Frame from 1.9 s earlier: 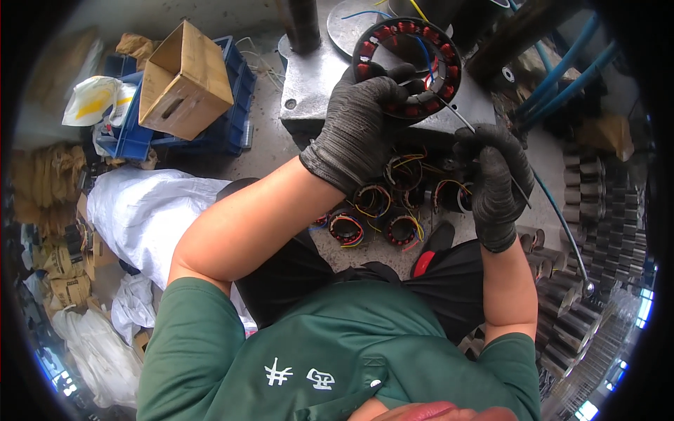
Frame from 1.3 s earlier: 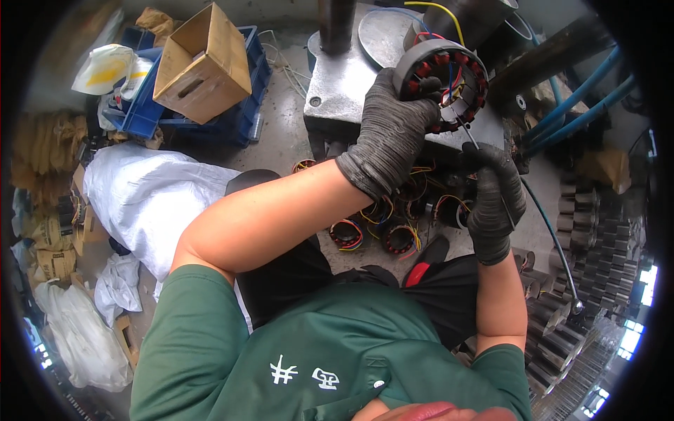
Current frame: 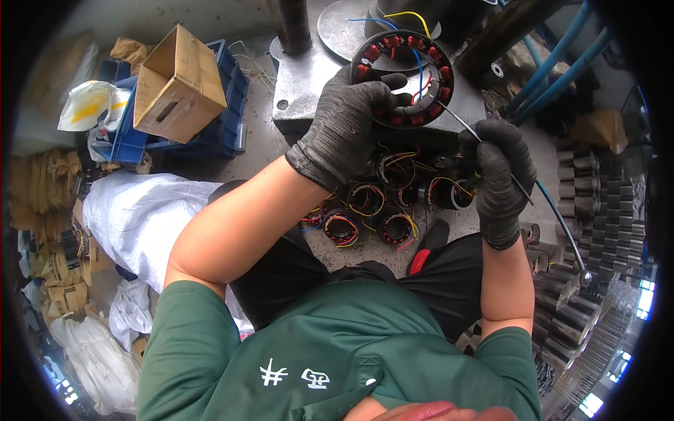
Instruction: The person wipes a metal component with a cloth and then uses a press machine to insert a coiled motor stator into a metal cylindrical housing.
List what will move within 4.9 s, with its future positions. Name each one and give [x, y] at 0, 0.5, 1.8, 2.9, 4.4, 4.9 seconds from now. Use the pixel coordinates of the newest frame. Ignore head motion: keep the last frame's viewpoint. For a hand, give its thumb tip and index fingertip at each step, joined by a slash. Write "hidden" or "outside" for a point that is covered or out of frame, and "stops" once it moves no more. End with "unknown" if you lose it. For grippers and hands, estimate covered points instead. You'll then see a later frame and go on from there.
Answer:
motor stator ring with red coils and colored wires: [402, 79] [407, 87] [411, 92] stops
thin metal rod tool: [488, 147] [466, 165] [495, 158] [496, 156] [466, 171] [492, 140]
left hand: [390, 95]/[395, 67] [400, 105]/[392, 76] [401, 107]/[402, 75] [389, 102]/[400, 73] [395, 107]/[381, 84] [397, 105]/[405, 77]
right hand: [483, 147]/[480, 127] [452, 145]/[448, 137] [481, 144]/[473, 137] [485, 158]/[478, 137] [450, 151]/[448, 140] [470, 120]/[472, 97]

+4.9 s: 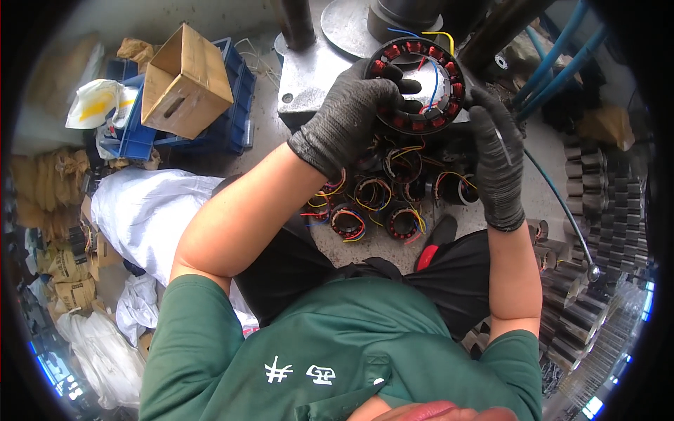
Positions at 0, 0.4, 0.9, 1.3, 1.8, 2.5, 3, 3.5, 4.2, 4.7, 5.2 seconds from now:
motor stator ring with red coils and colored wires: [415, 85] [427, 92] [435, 99] [437, 115] [420, 90] [410, 69] [415, 74] [419, 80] [415, 79] [416, 79] [399, 70]
thin metal rod tool: [495, 128] [486, 125] [496, 127] [503, 128] [533, 115] [462, 158] [450, 167] [464, 155] [456, 159] [465, 154] [481, 157]
left hand: [398, 95]/[406, 68] [415, 82]/[421, 66] [385, 48]/[417, 80] [421, 98]/[411, 89] [409, 99]/[408, 97] [397, 86]/[392, 67] [402, 90]/[396, 67] [406, 93]/[394, 64] [401, 92]/[398, 71] [403, 89]/[397, 69] [390, 86]/[392, 78]
right hand: [471, 109]/[473, 86] [462, 112]/[456, 96] [481, 113]/[467, 94] [483, 111]/[474, 90] [541, 124]/[527, 91] [448, 151]/[440, 138] [437, 156]/[431, 142] [446, 151]/[436, 138] [445, 154]/[437, 141] [453, 152]/[436, 143] [466, 150]/[456, 138]

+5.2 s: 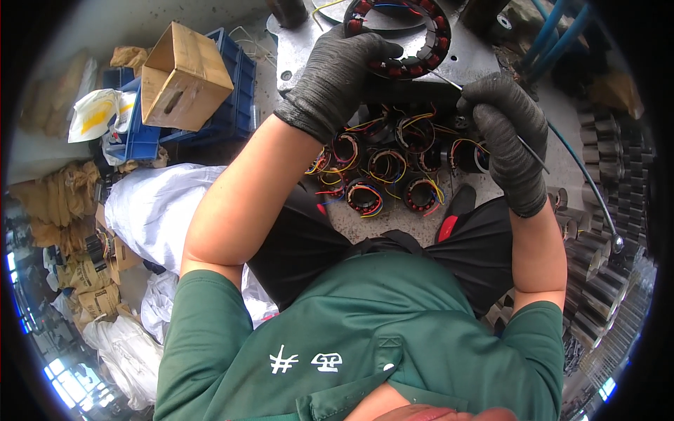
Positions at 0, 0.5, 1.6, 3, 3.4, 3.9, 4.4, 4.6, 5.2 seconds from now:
motor stator ring with red coils and colored wires: [398, 34] [405, 35] [385, 28] [400, 32] [402, 33] [414, 30] [414, 43] [389, 12] [395, 30]
thin metal rod tool: [495, 116] [488, 112] [484, 112] [497, 112] [491, 112] [465, 125] [529, 119] [527, 117] [510, 109]
left hand: [390, 50]/[392, 43] [403, 56]/[399, 48] [383, 49]/[387, 46] [399, 53]/[403, 46] [404, 54]/[404, 47] [398, 49]/[384, 24] [392, 43]/[384, 14] [376, 31]/[364, 5] [395, 67]/[390, 48]
right hand: [478, 109]/[466, 97] [470, 100]/[460, 89] [468, 101]/[459, 90] [484, 105]/[475, 94] [470, 96]/[462, 87] [448, 100]/[442, 88] [517, 107]/[504, 96] [517, 107]/[503, 96] [490, 100]/[483, 87]

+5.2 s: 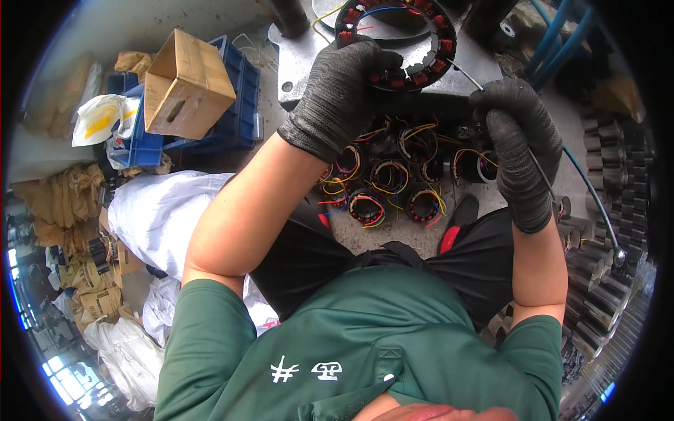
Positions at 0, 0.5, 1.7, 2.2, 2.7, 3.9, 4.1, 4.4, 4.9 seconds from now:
motor stator ring with red coils and colored wires: [396, 41] [405, 41] [394, 40] [407, 44] [411, 47] [419, 51] [431, 67] [416, 35] [391, 35]
thin metal rod tool: [512, 124] [502, 129] [510, 122] [513, 117] [484, 125] hidden hidden hidden [499, 122]
left hand: [396, 80]/[391, 60] [396, 64]/[394, 44] [392, 59]/[392, 52] [411, 86]/[402, 63] [400, 72]/[395, 49] [394, 55]/[383, 19] [405, 66]/[393, 31] [389, 50]/[372, 16] [380, 45]/[374, 45]
right hand: [491, 114]/[484, 102] [484, 110]/[475, 97] [495, 110]/[483, 96] [496, 104]/[485, 89] [458, 102]/[452, 89] [520, 81]/[518, 58] [516, 82]/[502, 54] [525, 81]/[497, 61] [495, 120]/[482, 98]

